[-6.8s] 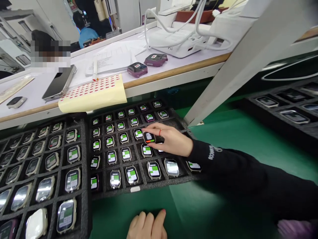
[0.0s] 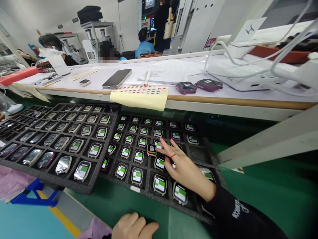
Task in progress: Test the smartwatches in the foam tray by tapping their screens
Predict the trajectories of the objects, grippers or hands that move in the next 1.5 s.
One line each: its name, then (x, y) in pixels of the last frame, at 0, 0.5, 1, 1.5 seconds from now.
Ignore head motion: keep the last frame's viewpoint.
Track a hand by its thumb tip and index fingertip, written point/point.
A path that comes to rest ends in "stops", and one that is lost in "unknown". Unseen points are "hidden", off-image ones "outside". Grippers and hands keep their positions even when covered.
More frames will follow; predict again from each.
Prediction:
right hand: (167, 156)/(160, 136) (165, 160)/(158, 139) (154, 156)/(150, 141) (149, 154)/(146, 143)

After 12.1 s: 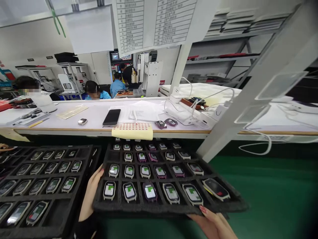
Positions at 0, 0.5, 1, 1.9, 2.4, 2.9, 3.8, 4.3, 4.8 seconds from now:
stacked black foam trays of silver and purple smartwatches: (157, 170) (154, 171) (150, 173) (148, 174) stops
white pen with red tip: (135, 115) (135, 115) (134, 111) (137, 103) (141, 108) (152, 104) (141, 106) (142, 105) (143, 104)
left hand: (103, 172)/(106, 168) (101, 184)/(102, 178) (98, 199)/(101, 189) stops
right hand: (196, 207)/(188, 196) (193, 175)/(191, 178) (129, 116)/(132, 114) (125, 94)/(128, 106) (122, 110)/(129, 112) (143, 98)/(146, 103) (130, 114)/(134, 114) stops

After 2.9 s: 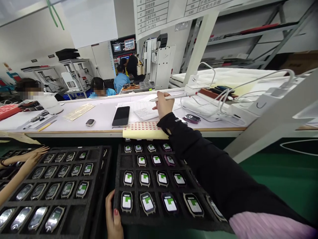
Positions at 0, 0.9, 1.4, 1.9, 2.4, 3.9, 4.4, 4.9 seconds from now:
stacked black foam trays of silver and purple smartwatches: (165, 177) (165, 176) (165, 177) (165, 176) (169, 178) (192, 166) (192, 178) (191, 190)
white pen with red tip: (166, 98) (153, 101) (154, 100) (156, 98) (192, 128) hidden hidden (308, 207)
left hand: (114, 207)/(114, 192) (114, 207)/(113, 193) (114, 206)/(113, 193) (114, 207)/(114, 193) (113, 206)/(113, 193) (118, 172)/(125, 167) unknown
right hand: (157, 91)/(160, 97) (141, 111)/(147, 111) (142, 110)/(147, 111) (142, 109)/(148, 110) (174, 106)/(159, 111) unknown

